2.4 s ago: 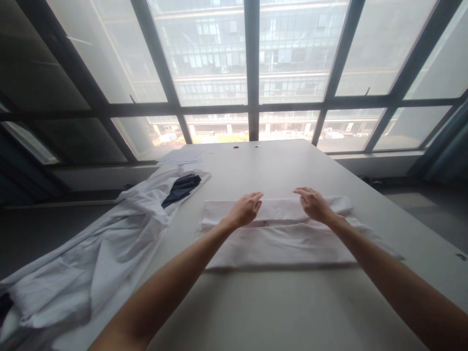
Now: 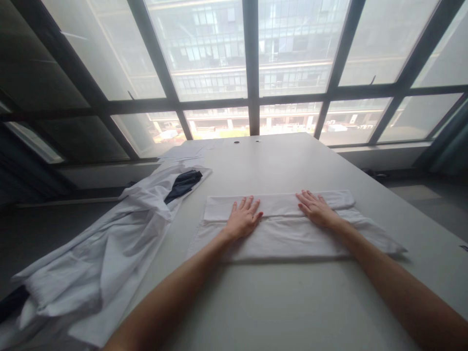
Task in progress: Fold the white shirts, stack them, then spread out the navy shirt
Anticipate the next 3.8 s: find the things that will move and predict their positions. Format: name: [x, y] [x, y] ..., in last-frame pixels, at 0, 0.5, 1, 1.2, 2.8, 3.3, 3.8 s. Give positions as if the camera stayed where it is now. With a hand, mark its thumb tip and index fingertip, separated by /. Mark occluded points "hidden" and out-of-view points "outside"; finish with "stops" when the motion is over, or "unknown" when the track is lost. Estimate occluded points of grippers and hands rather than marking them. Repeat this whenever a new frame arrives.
white shirt: [284, 227] [277, 227] [278, 227] [281, 228] [265, 223] [249, 224] [248, 224]
left hand: [264, 213]/[261, 201] [261, 213]/[259, 201] [267, 216]/[266, 203] [290, 224]/[289, 208] [290, 190]/[295, 188] [287, 189]/[287, 190] [287, 189]/[287, 190]
right hand: [300, 204]/[296, 194] [329, 199]/[332, 193] [361, 197]/[362, 204] [359, 201]/[362, 208] [335, 202]/[334, 189] [291, 213]/[290, 208] [329, 247]/[311, 223]

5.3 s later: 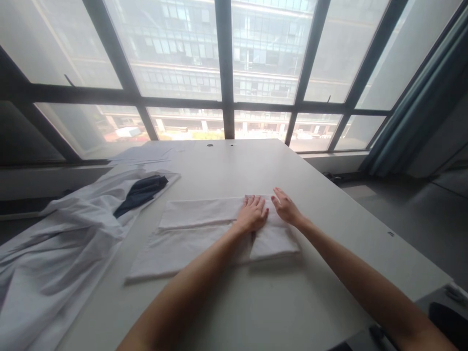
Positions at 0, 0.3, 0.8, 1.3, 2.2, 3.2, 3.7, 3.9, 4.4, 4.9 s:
left hand: [268, 209]/[265, 199] [267, 210]/[265, 200] [267, 210]/[266, 200] [267, 210]/[266, 200] [267, 210]/[265, 201] [270, 210]/[268, 201] [272, 215]/[268, 202] [264, 212]/[258, 199] [262, 211]/[252, 198] [262, 211]/[253, 199]
right hand: [272, 198]/[273, 191] [267, 204]/[269, 196] [268, 210]/[267, 199] [273, 218]/[266, 203] [270, 220]/[278, 237] [282, 208]/[276, 200] [278, 212]/[277, 202] [277, 203]/[277, 193] [269, 203]/[272, 196] [267, 213]/[265, 204]

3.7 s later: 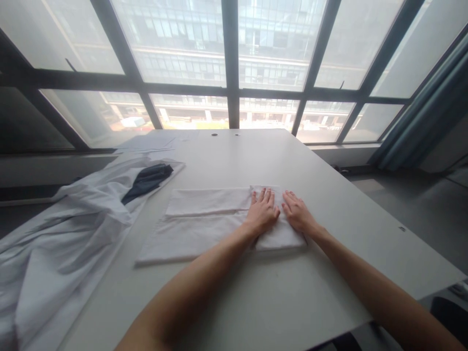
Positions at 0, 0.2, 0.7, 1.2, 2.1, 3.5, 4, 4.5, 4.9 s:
white shirt: [225, 220] [226, 220] [225, 221] [226, 220] [240, 212] [242, 212] [244, 213] [244, 211] [264, 210]
left hand: [278, 206]/[274, 193] [269, 203]/[263, 189] [268, 202]/[257, 189] [268, 202]/[258, 190] [269, 205]/[263, 192] [192, 205]/[186, 198] [196, 214]/[192, 216] [205, 194]/[201, 194] [248, 189]/[245, 186]
right hand: [284, 204]/[282, 193] [283, 194]/[283, 184] [275, 194]/[278, 187] [272, 204]/[271, 195] [288, 197]/[285, 189] [272, 202]/[271, 191] stops

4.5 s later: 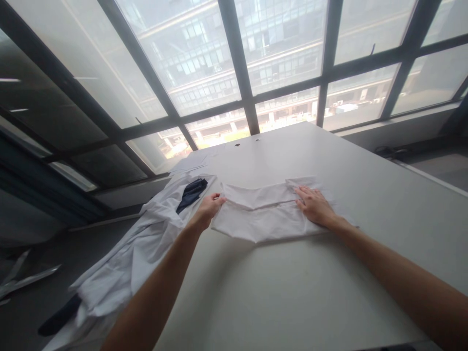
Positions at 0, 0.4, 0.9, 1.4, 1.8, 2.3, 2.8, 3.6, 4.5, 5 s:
white shirt: [269, 211] [289, 209] [291, 210] [297, 206] [294, 208] [292, 208] [295, 206] [295, 209] stops
left hand: [232, 198]/[229, 199] [269, 190]/[266, 187] [279, 197]/[276, 186] [285, 197]/[287, 185] [281, 191]/[282, 183] [283, 191]/[280, 183] [303, 208]/[292, 191] [284, 195]/[280, 184] [284, 194]/[283, 185] [277, 191]/[277, 184]
right hand: [297, 200]/[294, 190] [297, 200]/[294, 190] [298, 198]/[294, 188] [282, 215]/[277, 208] [273, 239]/[276, 242] [269, 251]/[264, 250] [337, 182]/[335, 184] [324, 188]/[320, 185] [273, 248]/[263, 245] [270, 266]/[255, 250]

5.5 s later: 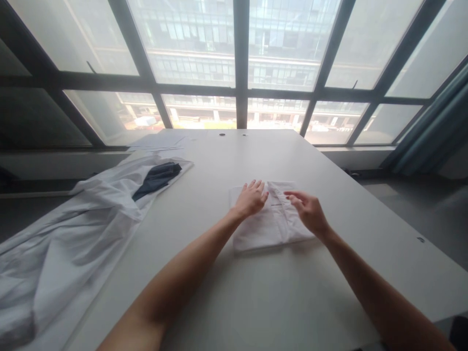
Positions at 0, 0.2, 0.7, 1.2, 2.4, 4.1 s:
white shirt: [273, 215] [276, 215] [267, 215] [268, 215] [260, 216] hidden
left hand: [268, 194]/[265, 185] [272, 201]/[268, 189] [264, 195]/[262, 185] [265, 197]/[265, 186] [253, 198]/[255, 190] unknown
right hand: [291, 199]/[283, 196] [313, 197]/[310, 199] [297, 206]/[302, 210] [298, 209]/[290, 202] [259, 196]/[260, 191] [266, 196]/[263, 188]

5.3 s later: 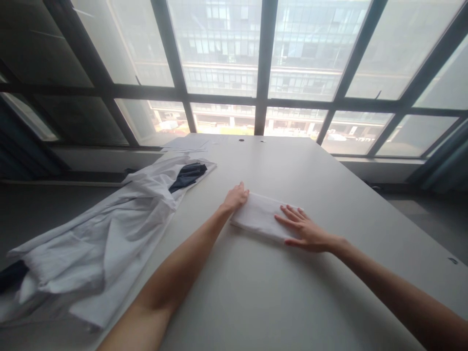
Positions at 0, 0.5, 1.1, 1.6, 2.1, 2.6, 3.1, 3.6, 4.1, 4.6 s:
white shirt: [268, 215] [269, 214] [276, 215] [289, 212] [299, 189] [317, 166] stops
left hand: [251, 191]/[247, 182] [275, 207]/[276, 198] [260, 197]/[256, 188] [242, 186]/[243, 181] [247, 188]/[249, 183] [251, 190]/[251, 186] [251, 190]/[251, 186] [253, 192]/[254, 192] stops
right hand: [282, 236]/[274, 217] [273, 210]/[276, 201] [287, 212]/[288, 200] [277, 233]/[275, 231] [298, 204]/[299, 205] [315, 175]/[317, 176] [310, 172]/[312, 171] [288, 195]/[288, 192] [305, 174]/[310, 169] [296, 179]/[298, 176]

